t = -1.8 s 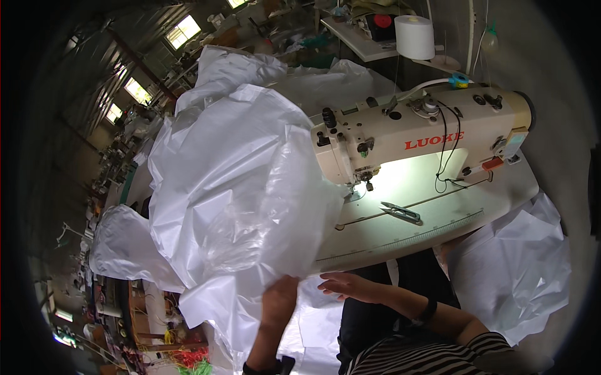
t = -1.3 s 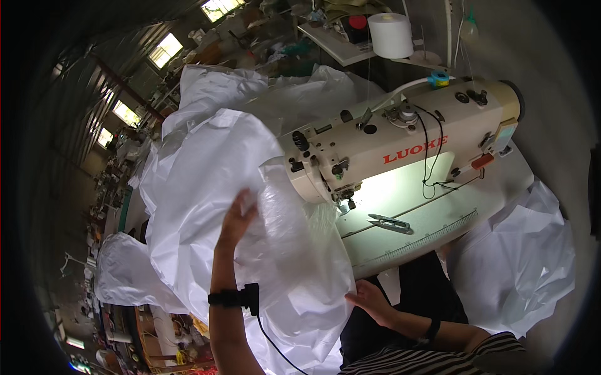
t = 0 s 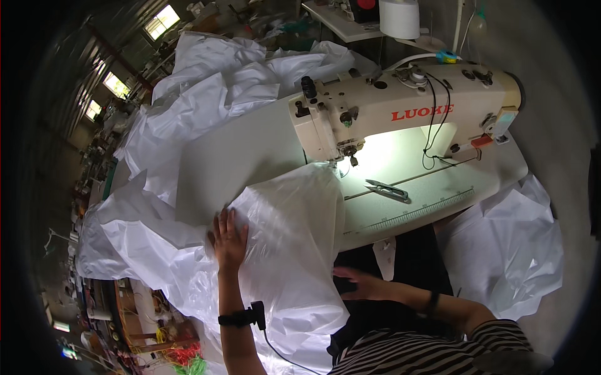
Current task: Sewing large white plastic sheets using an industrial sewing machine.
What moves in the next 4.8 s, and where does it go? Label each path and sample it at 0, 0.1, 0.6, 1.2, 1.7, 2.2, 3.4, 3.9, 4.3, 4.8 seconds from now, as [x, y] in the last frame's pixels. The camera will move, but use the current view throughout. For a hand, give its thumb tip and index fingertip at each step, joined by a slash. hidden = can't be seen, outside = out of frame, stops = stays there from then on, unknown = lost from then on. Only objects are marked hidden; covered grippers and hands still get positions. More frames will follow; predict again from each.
large white plastic sheet with clear liner: [277, 258] [276, 257] [288, 260] [283, 263] [285, 262] [274, 256] [270, 240] [292, 242] [284, 240] [283, 229]
left hand: [245, 228]/[231, 212] [244, 227]/[230, 211] [240, 245]/[233, 234] [363, 313]/[353, 297] [397, 312]/[396, 308] [324, 241]/[313, 218] [254, 229]/[241, 215] [260, 221]/[258, 209] [360, 296]/[359, 293] [378, 299]/[379, 295]
right hand: [340, 295]/[334, 278] [320, 294]/[313, 280] [392, 309]/[387, 294] [390, 293]/[385, 284] [382, 278]/[385, 248] [377, 286]/[370, 259] [352, 304]/[346, 294] [397, 300]/[393, 291] [400, 285]/[398, 273] [433, 156]/[427, 154]

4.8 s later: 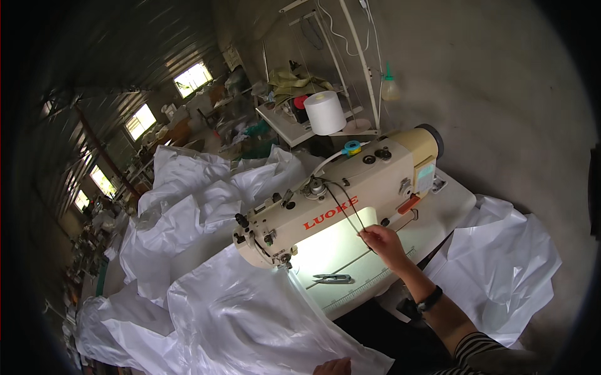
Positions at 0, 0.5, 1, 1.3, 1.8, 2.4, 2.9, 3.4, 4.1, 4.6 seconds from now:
large white plastic sheet with clear liner: [249, 319] [256, 312] [256, 312] [264, 329] [265, 333] [258, 335] [257, 335] [244, 330] [250, 302] [220, 309]
black cord loop: [352, 216] [389, 190] [375, 191] [381, 185] stops
left hand: [349, 363]/[349, 359] [347, 364]/[348, 360] [341, 367]/[342, 362] [275, 365]/[265, 357] [277, 349]/[266, 339] outside outside outside outside [320, 194]/[305, 164]
right hand: [366, 236]/[362, 235] [423, 188]/[419, 193] [401, 202]/[410, 190] [398, 280]/[399, 266] [369, 362]/[368, 353] [357, 348]/[352, 331] [349, 355]/[339, 334] [327, 330]/[313, 309] [316, 316]/[311, 300] [331, 347]/[331, 328]

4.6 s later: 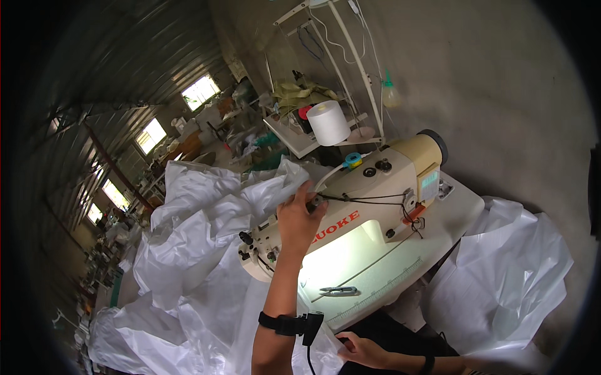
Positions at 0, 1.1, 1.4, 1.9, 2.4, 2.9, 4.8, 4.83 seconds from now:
large white plastic sheet with clear liner: [230, 319] [274, 347] [277, 350] [276, 349] [274, 352] [271, 351] [278, 340] [277, 341]
left hand: [323, 208]/[307, 180] outside outside outside outside outside [225, 363]/[222, 358] [225, 368]/[226, 365]
right hand: [338, 355]/[339, 336] [368, 362]/[366, 350] [371, 360]/[366, 344] [366, 368]/[365, 346] [365, 349]/[361, 333] [360, 366]/[358, 350] [369, 360]/[370, 358] [369, 357]/[370, 354]

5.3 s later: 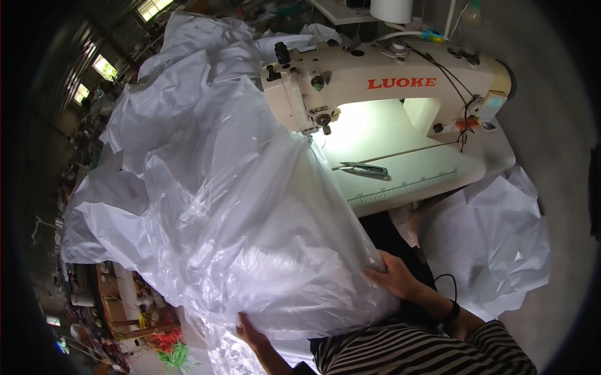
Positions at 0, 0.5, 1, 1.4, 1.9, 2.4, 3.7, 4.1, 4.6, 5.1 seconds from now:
large white plastic sheet with clear liner: [258, 230] [260, 228] [255, 227] [255, 228] [257, 227] [245, 232] [226, 210] [223, 181] [225, 197] [224, 195]
left hand: [239, 315]/[243, 313] [184, 328]/[184, 327] [157, 294]/[155, 291] [172, 304]/[170, 302] [180, 323]/[185, 313] [210, 309]/[206, 298] [239, 278]/[237, 254] [228, 193]/[215, 168] [309, 226]/[308, 204] [289, 222]/[286, 192]
right hand: [364, 272]/[366, 264] [374, 267]/[371, 256] [370, 268]/[369, 248] [379, 266]/[377, 242] [380, 263]/[377, 237] [359, 282]/[350, 253] [335, 194]/[328, 173] [335, 201]/[329, 176] [337, 199]/[333, 178] [342, 199]/[334, 171]

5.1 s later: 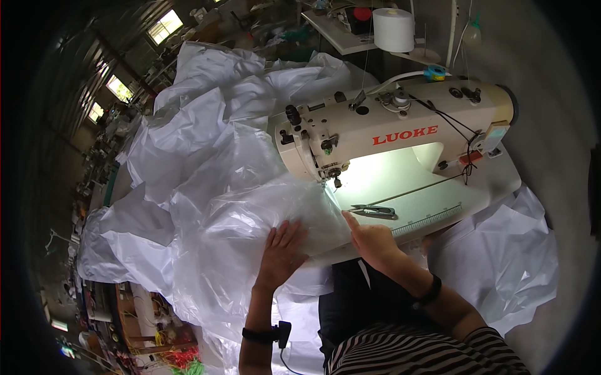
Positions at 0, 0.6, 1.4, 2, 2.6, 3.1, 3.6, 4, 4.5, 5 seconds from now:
left hand: [308, 257]/[306, 231] [317, 223]/[319, 225] [325, 205]/[324, 203] [326, 221]/[324, 208] [315, 224]/[312, 204] [327, 225]/[325, 212] [319, 222]/[322, 214] [324, 205]/[320, 202] [328, 208]/[326, 203] [325, 202]/[323, 199]
right hand: [356, 236]/[349, 212] [356, 237]/[351, 211] [349, 222]/[347, 211] [349, 229]/[341, 215] [342, 222]/[337, 211] [338, 209]/[339, 206] [344, 211]/[339, 204] [343, 214]/[335, 205] [338, 204]/[336, 201] [335, 203]/[334, 199]

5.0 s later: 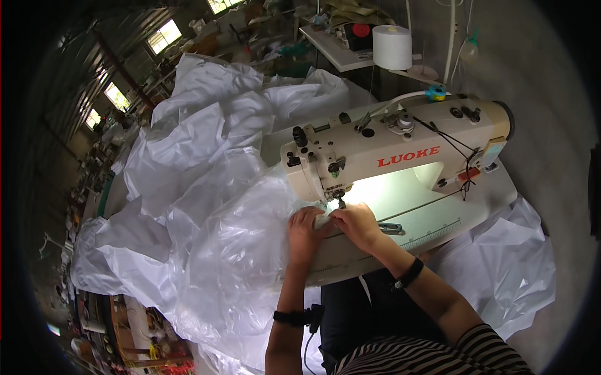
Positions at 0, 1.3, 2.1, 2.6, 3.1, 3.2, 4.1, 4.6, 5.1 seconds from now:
large white plastic sheet with clear liner: [239, 251] [239, 247] [237, 245] [239, 241] [240, 251] [246, 248] [258, 281] stops
left hand: [324, 221]/[322, 218] [322, 212]/[319, 212] [316, 206]/[310, 201] [236, 239]/[227, 229] [240, 289]/[235, 293] [243, 298]/[238, 297] [298, 275]/[288, 260] [362, 308]/[360, 303] [333, 310]/[333, 299]
right hand: [334, 221]/[333, 218] [338, 217]/[338, 214] [339, 211]/[337, 210] [338, 244]/[332, 236] [292, 310]/[286, 304] [293, 312]/[288, 307] [387, 259]/[384, 249] [364, 308]/[357, 304] [357, 312]/[355, 284]

